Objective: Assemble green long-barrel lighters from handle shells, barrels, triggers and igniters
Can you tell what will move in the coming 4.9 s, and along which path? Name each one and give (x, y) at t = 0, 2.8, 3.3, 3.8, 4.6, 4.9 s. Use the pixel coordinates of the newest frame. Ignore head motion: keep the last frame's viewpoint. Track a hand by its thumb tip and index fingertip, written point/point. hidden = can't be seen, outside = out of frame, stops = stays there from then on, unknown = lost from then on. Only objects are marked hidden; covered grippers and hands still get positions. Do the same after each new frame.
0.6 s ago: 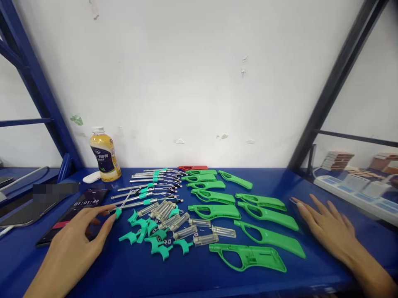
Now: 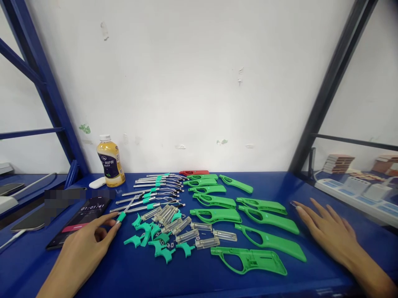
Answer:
metal lighter barrel with teal collar and wires: (121, 216) hidden (177, 282) (174, 283) (173, 283) (173, 276)
open green handle shell: (251, 260) (228, 284) (227, 287) (226, 287) (226, 288) (225, 280)
right hand: (299, 211)/(295, 204) (236, 292)/(225, 253) (233, 292)/(226, 269) (232, 291)/(227, 271) (233, 292)/(227, 272) (233, 280)/(225, 266)

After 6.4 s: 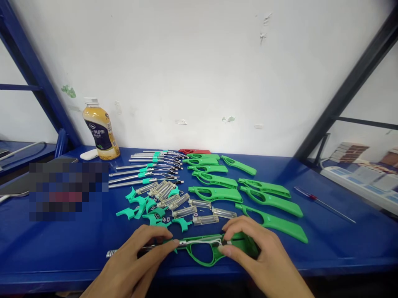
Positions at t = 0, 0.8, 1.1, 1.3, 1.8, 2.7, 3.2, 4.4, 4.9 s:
teal trigger: (182, 223) (182, 223) (183, 223) (186, 217) (204, 250) (207, 250) (212, 251) stops
left hand: (158, 254)/(179, 239) (176, 213)/(185, 213) (176, 211)/(184, 219) (172, 209)/(186, 211) (176, 247)/(206, 238) (176, 248)/(199, 242) (183, 245)/(202, 246) (194, 259)/(207, 254) (196, 259)/(206, 245)
right hand: (219, 243)/(225, 244) (221, 252)/(226, 252) (223, 247)/(226, 250) (223, 245)/(226, 250) (224, 247)/(225, 249) (223, 248)/(226, 250) (221, 254)/(226, 257) (225, 253)/(222, 254) (227, 253)/(223, 255)

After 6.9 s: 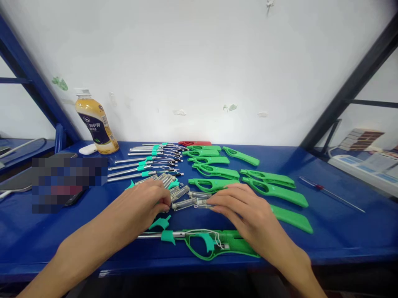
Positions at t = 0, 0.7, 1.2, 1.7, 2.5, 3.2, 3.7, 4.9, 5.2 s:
clear plastic fuel tank: (206, 203) (208, 200) (212, 202) (213, 201) (222, 208) (237, 197) (237, 234) (227, 223) (227, 220)
small metal valve lever: hidden hidden (199, 198) (202, 199) (208, 207) hidden hidden hidden hidden
left hand: (163, 203)/(167, 211) (165, 203)/(166, 208) (200, 192)/(195, 205) (207, 192)/(198, 207) (214, 198)/(201, 216) (197, 210)/(196, 224) (196, 235)/(208, 237) (184, 229)/(206, 228) (183, 231)/(208, 230)
right hand: (215, 208)/(207, 205) (217, 206)/(207, 202) (219, 207)/(205, 198) (220, 207)/(209, 200) (224, 213)/(216, 216) (237, 199)/(219, 190) (230, 229)/(217, 236) (232, 217)/(213, 217) (231, 215)/(214, 215)

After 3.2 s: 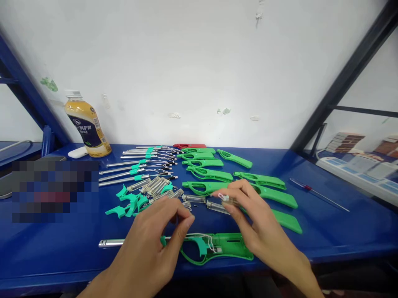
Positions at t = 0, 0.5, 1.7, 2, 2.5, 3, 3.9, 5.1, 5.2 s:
clear plastic fuel tank: (229, 199) (229, 237) (220, 226) (220, 223) (220, 225) (228, 213) (219, 218) (218, 223) (217, 223)
left hand: (189, 214)/(189, 228) (189, 240)/(200, 241) (176, 234)/(199, 232) (175, 236)/(201, 234) (186, 234)/(201, 230) (194, 216)/(204, 214) (195, 220)/(205, 223) stops
right hand: (229, 202)/(211, 193) (223, 232)/(210, 239) (225, 220)/(206, 221) (224, 218)/(207, 218) (219, 217)/(204, 218) (218, 219)/(215, 207) (216, 218)/(207, 214) (215, 225)/(207, 217) (215, 226)/(207, 219)

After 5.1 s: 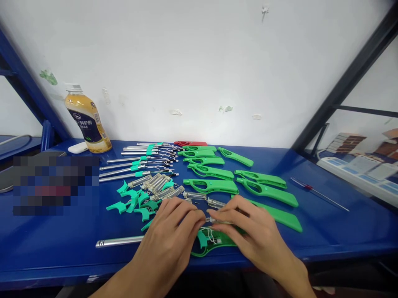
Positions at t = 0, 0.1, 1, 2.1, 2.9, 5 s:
metal lighter barrel with teal collar and wires: (160, 238) (160, 238) (161, 237) (162, 235) (162, 235) (154, 233)
clear plastic fuel tank: (219, 220) (219, 221) (227, 228) stops
green handle cover shell: (270, 213) (270, 213) (270, 213) (270, 213) (270, 213) (255, 223)
left hand: (197, 217)/(206, 222) (199, 219)/(207, 223) (203, 251)/(204, 229) (200, 247)/(212, 231) (199, 248)/(211, 233) (154, 234)/(176, 227)
right hand: (216, 222)/(208, 215) (216, 224)/(209, 216) (222, 231)/(220, 228) (222, 234)/(217, 236) (230, 221)/(219, 219) (286, 239)/(270, 216)

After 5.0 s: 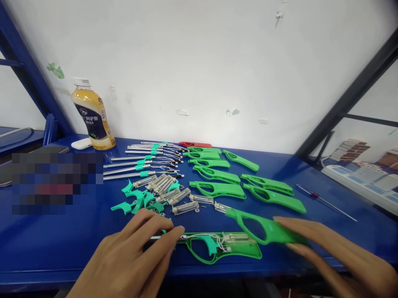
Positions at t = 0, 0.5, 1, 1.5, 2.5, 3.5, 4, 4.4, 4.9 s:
green handle cover shell: (267, 230) (231, 219) (228, 220) (228, 219) (229, 218) (230, 216) (230, 215) (229, 218) (229, 220)
left hand: (164, 238)/(187, 231) (196, 262)/(211, 242) (200, 265)/(211, 244) (200, 257)/(216, 240) unknown
right hand: (299, 248)/(282, 223) (249, 230)/(237, 214) (246, 229)/(232, 216) (246, 230)/(233, 216) (246, 230)/(234, 215) (248, 230)/(236, 216) (248, 230)/(239, 216) (243, 233)/(236, 219) (243, 233)/(236, 220)

